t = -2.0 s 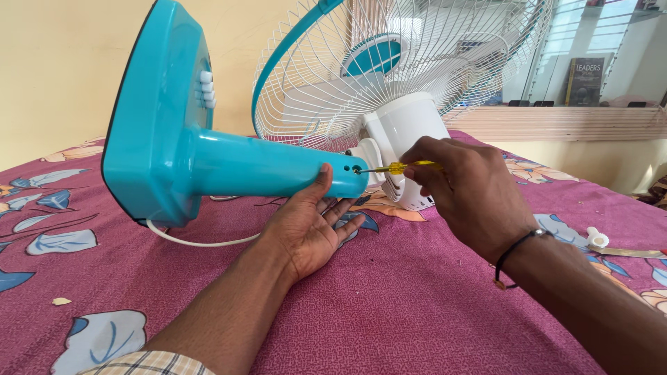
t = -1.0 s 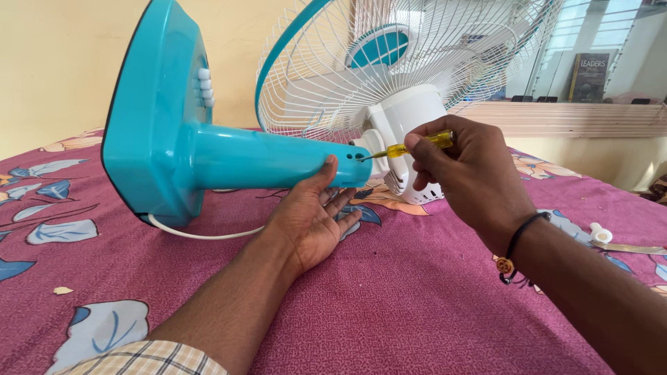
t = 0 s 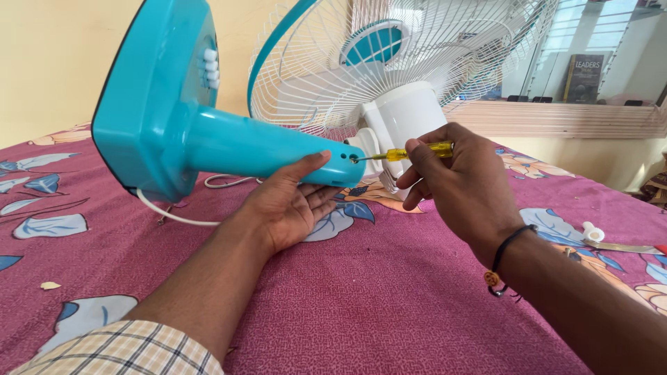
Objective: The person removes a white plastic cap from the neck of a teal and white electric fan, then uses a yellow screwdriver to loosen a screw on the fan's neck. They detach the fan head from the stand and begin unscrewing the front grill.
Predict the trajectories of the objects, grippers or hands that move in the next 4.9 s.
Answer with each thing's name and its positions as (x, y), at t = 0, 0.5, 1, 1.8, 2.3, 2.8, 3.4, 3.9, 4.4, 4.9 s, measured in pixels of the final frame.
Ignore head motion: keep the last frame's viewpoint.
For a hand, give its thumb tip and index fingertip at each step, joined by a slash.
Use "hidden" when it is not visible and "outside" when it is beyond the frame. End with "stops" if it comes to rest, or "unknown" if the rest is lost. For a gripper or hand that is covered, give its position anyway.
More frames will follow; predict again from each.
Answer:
yellow screwdriver: (399, 154) (387, 155) (404, 143) (401, 151) (390, 154) (390, 151) (395, 144) (403, 133) (407, 146) (398, 146)
right hand: (412, 142)/(412, 151) (395, 147)/(398, 152) (424, 157)/(407, 141) (419, 137)/(409, 153) (401, 145)/(402, 159) (396, 138)/(400, 151) (401, 132)/(407, 142) (420, 141)/(408, 127) (422, 134)/(415, 147) (409, 131)/(407, 146)

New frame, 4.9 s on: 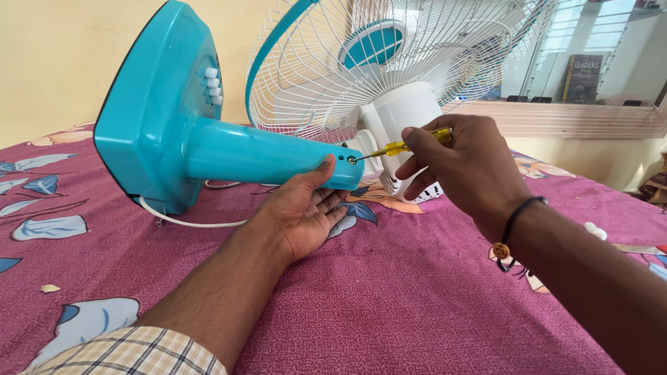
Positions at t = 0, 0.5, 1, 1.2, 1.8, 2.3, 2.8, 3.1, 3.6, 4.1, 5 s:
yellow screwdriver: (398, 148) (390, 132) (424, 114) (411, 135) (397, 139) (392, 134) (404, 138) (402, 144) (396, 137) stops
right hand: (409, 133)/(407, 148) (400, 130)/(393, 121) (447, 109)/(442, 115) (429, 120)/(425, 138) (404, 123)/(417, 140) (403, 137)/(391, 128) (418, 121)/(413, 137) (415, 127)/(410, 145) (399, 114)/(406, 131) (397, 126)/(415, 124) (400, 123)/(415, 130)

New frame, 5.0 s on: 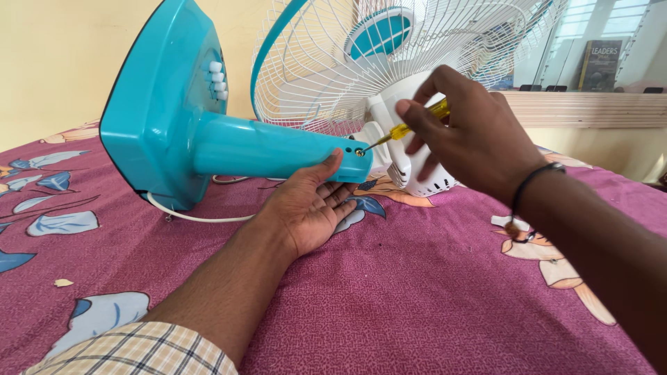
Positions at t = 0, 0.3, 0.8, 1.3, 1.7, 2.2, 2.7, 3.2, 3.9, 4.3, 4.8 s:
yellow screwdriver: (401, 130) (402, 129) (403, 128) (418, 127) (406, 133) (404, 133) (394, 131) (422, 106) (410, 132) (406, 131) (395, 127)
right hand: (408, 111)/(424, 118) (406, 111)/(421, 111) (418, 132)/(414, 116) (433, 114)/(435, 123) (414, 115)/(418, 129) (410, 117)/(419, 129) (408, 128)/(394, 122) (442, 115)/(440, 102) (428, 115)/(425, 132) (416, 116)/(423, 132) (402, 123)/(400, 111)

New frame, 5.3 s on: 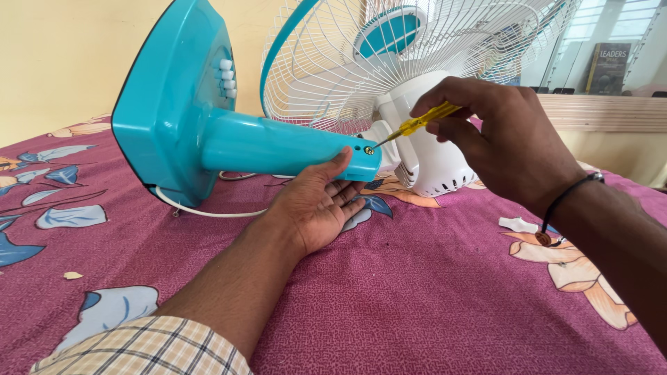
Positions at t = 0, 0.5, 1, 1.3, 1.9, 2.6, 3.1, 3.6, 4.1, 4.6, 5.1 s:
yellow screwdriver: (412, 126) (445, 125) (429, 114) (419, 120) (403, 119) (426, 114) (419, 127) (411, 125) (421, 114) (430, 122) (420, 125)
right hand: (435, 124)/(421, 111) (461, 90)/(463, 111) (445, 84)/(451, 100) (433, 91)/(440, 108) (409, 99)/(420, 99) (443, 97)/(448, 109) (437, 102)/(439, 125) (420, 106)/(434, 116) (443, 116)/(443, 97) (452, 88)/(456, 107) (438, 96)/(446, 111)

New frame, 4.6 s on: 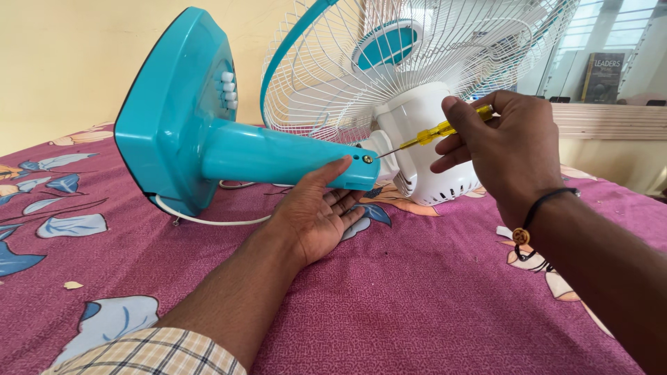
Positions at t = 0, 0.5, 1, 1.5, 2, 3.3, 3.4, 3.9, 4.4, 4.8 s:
yellow screwdriver: (428, 135) (419, 138) (406, 132) (421, 130) (427, 137) (416, 142) (413, 141) (419, 135) (421, 139) (418, 144)
right hand: (449, 103)/(453, 120) (435, 111)/(443, 124) (409, 108)/(428, 114) (435, 126)/(428, 124) (453, 115)/(447, 123) (429, 128)/(439, 146) (423, 129)/(438, 140) (431, 138)/(432, 126) (435, 125)/(441, 141) (428, 133)/(440, 144)

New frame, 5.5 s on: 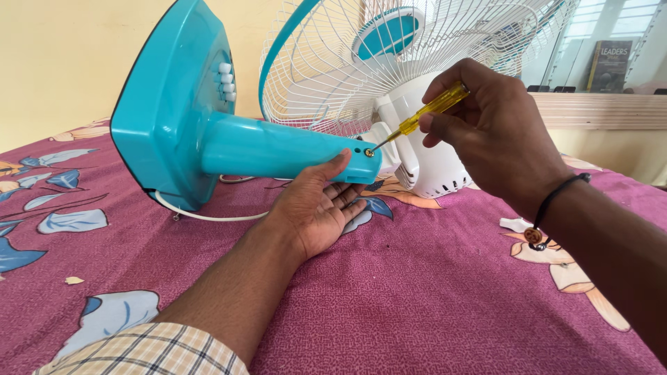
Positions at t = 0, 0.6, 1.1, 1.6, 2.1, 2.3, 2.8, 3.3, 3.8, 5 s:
yellow screwdriver: (412, 124) (414, 131) (435, 121) (421, 131) (412, 128) (429, 109) (425, 127) (420, 127) (411, 126) (424, 127)
right hand: (424, 121)/(429, 108) (427, 130)/(427, 121) (459, 90)/(459, 105) (437, 105)/(439, 116) (423, 117)/(417, 112) (446, 103)/(442, 102) (444, 98)/(447, 112) (437, 105)/(447, 122) (429, 119)/(423, 116) (439, 99)/(446, 116)

